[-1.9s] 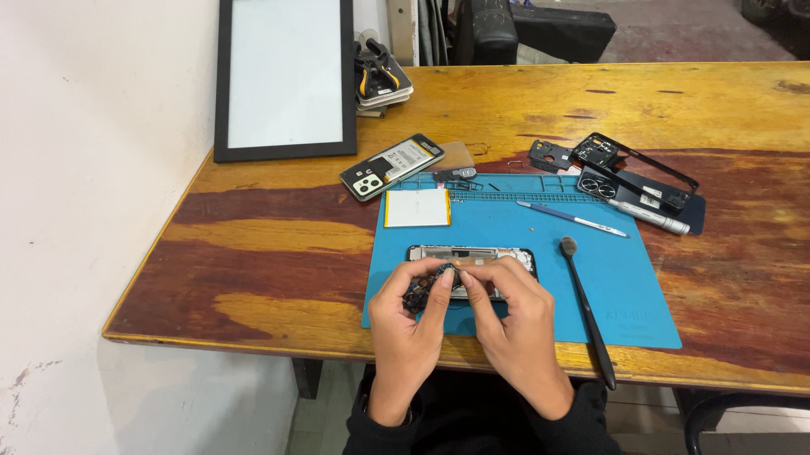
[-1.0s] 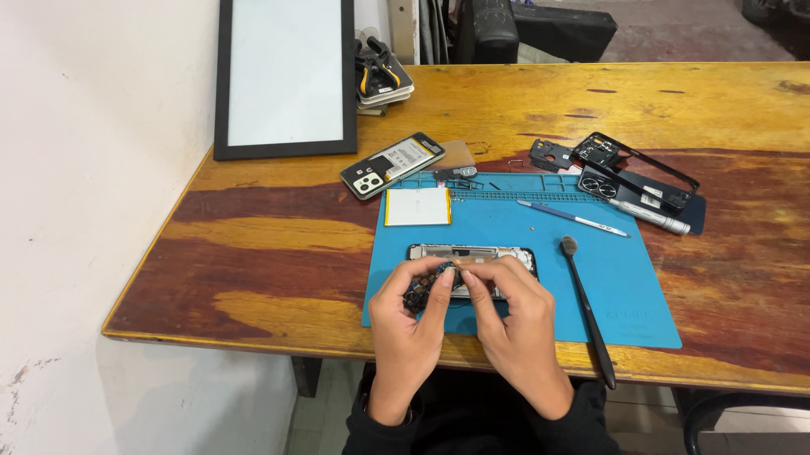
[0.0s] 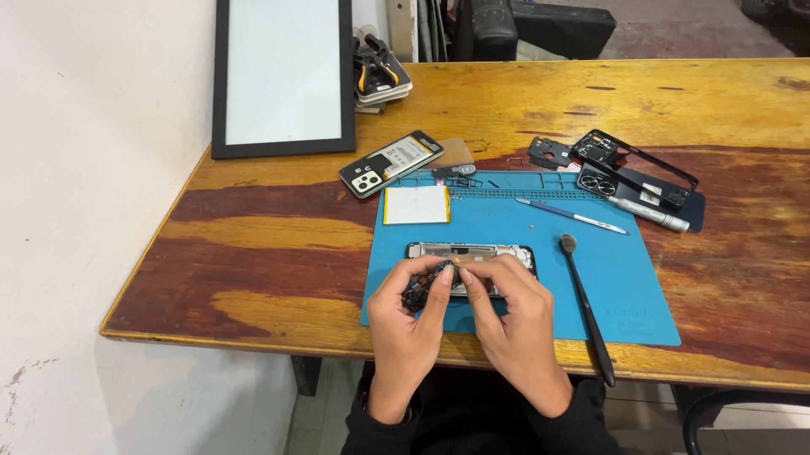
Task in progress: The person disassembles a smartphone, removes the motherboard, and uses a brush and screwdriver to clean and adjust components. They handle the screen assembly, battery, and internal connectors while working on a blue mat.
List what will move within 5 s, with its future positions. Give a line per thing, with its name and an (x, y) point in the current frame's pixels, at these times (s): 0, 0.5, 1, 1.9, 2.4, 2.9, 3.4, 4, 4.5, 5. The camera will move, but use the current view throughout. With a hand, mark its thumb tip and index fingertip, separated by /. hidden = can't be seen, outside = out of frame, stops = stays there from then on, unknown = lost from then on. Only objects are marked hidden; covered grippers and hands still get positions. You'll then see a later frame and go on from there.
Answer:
phone motherboard: (427, 286) (426, 287) (427, 286) (427, 286) (429, 288) (451, 305) (442, 295) (448, 303) (426, 284) (430, 285)
left hand: (449, 272)/(445, 260) (450, 273)/(443, 260) (449, 272)/(445, 261) (449, 273)/(443, 262) (451, 274)/(444, 263) (476, 302)/(477, 288) (466, 284)/(467, 274) (473, 293)/(473, 283) (444, 269)/(448, 259) (448, 272)/(452, 259)
right hand: (464, 278)/(466, 265) (466, 276)/(466, 266) (466, 277)/(466, 265) (464, 276)/(464, 263) (463, 275)/(459, 256) (473, 262)/(469, 239) (476, 260)/(473, 243) (471, 260)/(483, 227) (473, 259)/(472, 248) (466, 272)/(462, 262)

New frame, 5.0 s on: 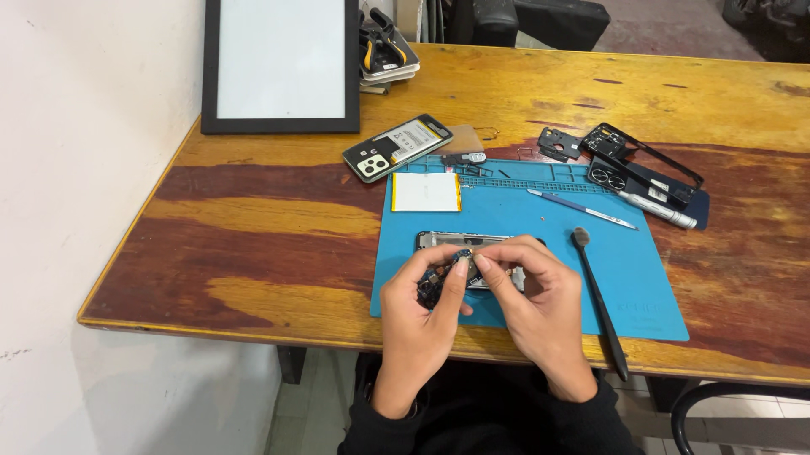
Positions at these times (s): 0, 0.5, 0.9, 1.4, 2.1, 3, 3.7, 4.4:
right hand: (481, 265)/(477, 255) (479, 270)/(477, 257) (481, 271)/(480, 258) (479, 270)/(477, 259) (479, 273)/(478, 262) (481, 279)/(479, 268) (484, 278)/(483, 267) (491, 281)/(485, 261)

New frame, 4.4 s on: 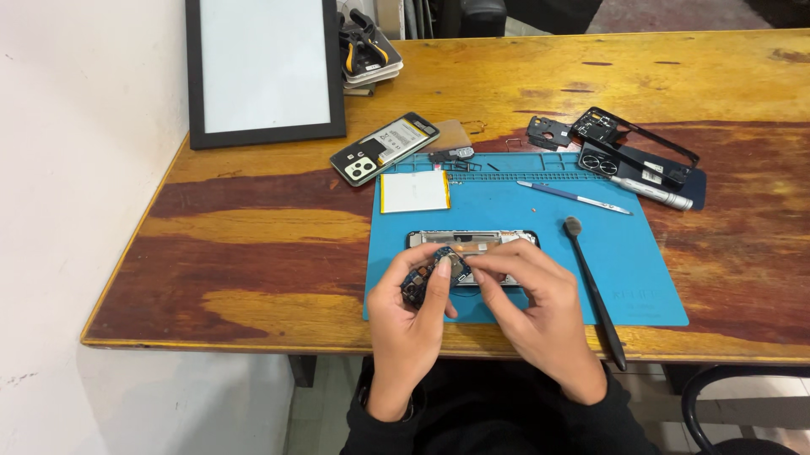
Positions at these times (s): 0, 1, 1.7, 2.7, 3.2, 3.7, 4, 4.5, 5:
phone motherboard: (430, 276) (427, 282) (430, 288) (503, 251) (507, 224) (512, 221) (497, 224) (481, 219) (480, 215)
blue and silver precision knife: (575, 197) (575, 197) (575, 197) (575, 197) (575, 197) (575, 197) (575, 197) (566, 197) (574, 179)
left hand: (448, 266)/(446, 249) (454, 269)/(448, 254) (461, 280)/(454, 259) (511, 271)/(476, 201) (508, 272)/(496, 260) (509, 269)/(502, 255) (515, 243)/(512, 221) (504, 232)/(496, 214) (508, 236)/(465, 188)
right hand: (479, 276)/(471, 257) (478, 288)/(470, 260) (482, 295)/(476, 271) (536, 252)/(520, 250) (542, 244)/(539, 241) (545, 250)/(536, 228) (581, 197)/(565, 184) (545, 199)/(547, 191) (554, 176)/(545, 158)

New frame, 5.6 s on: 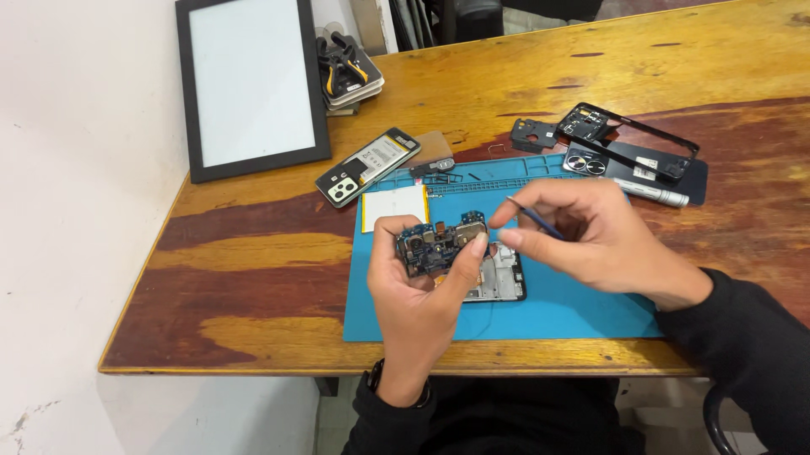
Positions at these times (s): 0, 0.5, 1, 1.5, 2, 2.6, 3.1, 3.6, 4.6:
phone motherboard: (442, 245) (442, 247) (437, 247) (438, 248) (433, 261) (436, 266) (437, 256) (439, 258) (449, 267)
blue and silver precision knife: (544, 225) (534, 236) (530, 242) (529, 241) (529, 255) (529, 258) (536, 245) (539, 249) (549, 233)
thin black antenna cable: (491, 293) (525, 298) (561, 303) (569, 307) (572, 313) (572, 312) (570, 303) (567, 305) (527, 296)
left hand: (480, 242)/(437, 224) (452, 234)/(431, 234) (449, 232)/(430, 223) (452, 236)/(431, 225) (457, 252)/(404, 246) (466, 260)/(408, 247) (460, 251)/(420, 228) (468, 253)/(424, 232) (483, 259)/(439, 236)
right hand: (509, 239)/(500, 230) (490, 258)/(486, 241) (490, 251)/(485, 251) (491, 252)/(484, 252) (489, 271)/(483, 266) (493, 277)/(487, 268) (491, 262)/(488, 259) (494, 266)/(490, 265) (491, 254)/(483, 248)

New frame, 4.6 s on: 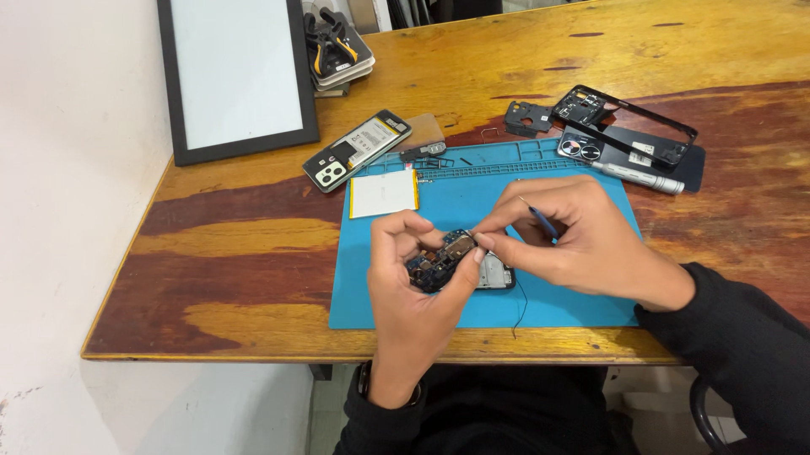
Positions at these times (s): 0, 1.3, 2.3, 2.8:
phone motherboard: (442, 260) (445, 263) (432, 246) (434, 246)
thin black antenna cable: (523, 291) (521, 298) (560, 287) (564, 298)
left hand: (477, 252)/(431, 227) (481, 255)/(436, 226) (446, 233)/(440, 206) (451, 235)/(443, 207)

